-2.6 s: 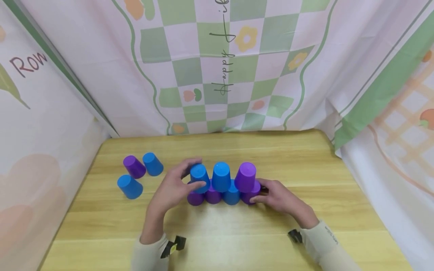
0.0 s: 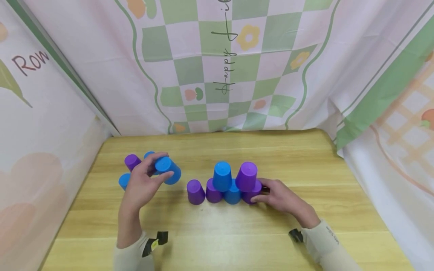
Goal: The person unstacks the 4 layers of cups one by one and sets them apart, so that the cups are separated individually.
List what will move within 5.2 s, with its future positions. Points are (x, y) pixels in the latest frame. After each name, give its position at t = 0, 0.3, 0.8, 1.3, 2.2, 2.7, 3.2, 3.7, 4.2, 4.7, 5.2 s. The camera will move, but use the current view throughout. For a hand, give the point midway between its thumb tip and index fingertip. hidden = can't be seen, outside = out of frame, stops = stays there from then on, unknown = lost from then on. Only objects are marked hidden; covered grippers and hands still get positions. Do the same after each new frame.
blue plastic cup: (168, 170) (165, 170) (160, 173) (158, 175) (152, 178) stops
left hand: (179, 163) (175, 164) (171, 166) (168, 169) (160, 170) stops

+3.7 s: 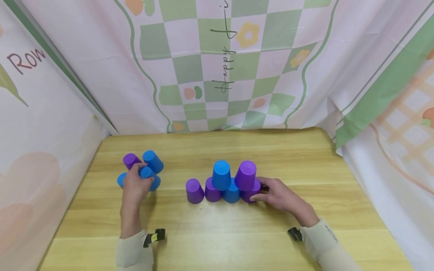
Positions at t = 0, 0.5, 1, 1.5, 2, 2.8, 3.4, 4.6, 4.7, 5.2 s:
blue plastic cup: (222, 175) (222, 175) (222, 175) (222, 175) (222, 175) (222, 175) (221, 175) (220, 175) (219, 174) (208, 168)

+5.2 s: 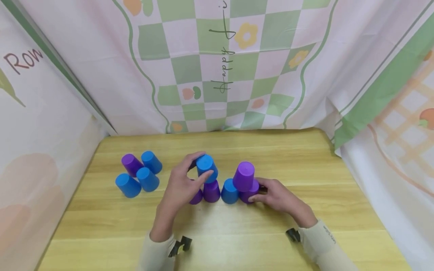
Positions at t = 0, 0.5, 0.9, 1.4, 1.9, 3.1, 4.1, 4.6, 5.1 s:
blue plastic cup: (207, 169) (194, 167) (185, 165) (178, 164) (174, 164) (172, 168) stops
left hand: (218, 163) (204, 161) (195, 160) (188, 159) (185, 158) (182, 161) (180, 162) stops

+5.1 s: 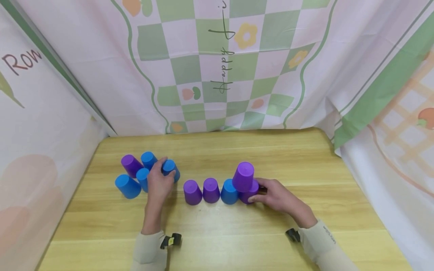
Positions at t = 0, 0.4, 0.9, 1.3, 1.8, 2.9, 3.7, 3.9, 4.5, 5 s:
purple plastic cup: (243, 176) (243, 176) (243, 176) (243, 176) (243, 176) (243, 176) (243, 176) (244, 175) (233, 174) (200, 170)
left hand: (179, 164) (177, 164) (177, 164) (176, 162) (176, 157) (210, 180) (252, 167) (256, 170) (247, 171) (211, 166)

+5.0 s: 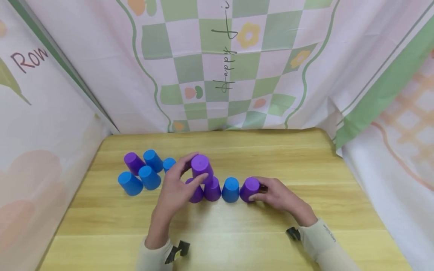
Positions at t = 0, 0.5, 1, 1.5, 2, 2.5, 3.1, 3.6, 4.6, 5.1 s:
purple plastic cup: (202, 169) (175, 169) (151, 177) (135, 191) (132, 196) (132, 199) (133, 201) (129, 200) stops
left hand: (212, 164) (184, 165) (159, 173) (143, 186) (139, 191) (139, 193) (140, 197) (131, 188) (176, 177) (200, 176)

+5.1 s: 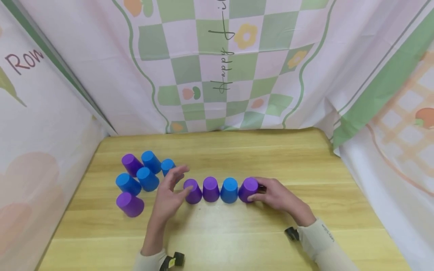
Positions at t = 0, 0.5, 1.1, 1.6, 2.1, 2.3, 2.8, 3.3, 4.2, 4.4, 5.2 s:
purple plastic cup: (193, 191) (192, 191) (189, 190) (177, 189) (165, 191) (161, 190) (155, 192) (153, 194) (157, 195) stops
left hand: (199, 177) (204, 183) (199, 185) (188, 183) (175, 184) (171, 184) (165, 186) (163, 188) (163, 182) (165, 180) (182, 178)

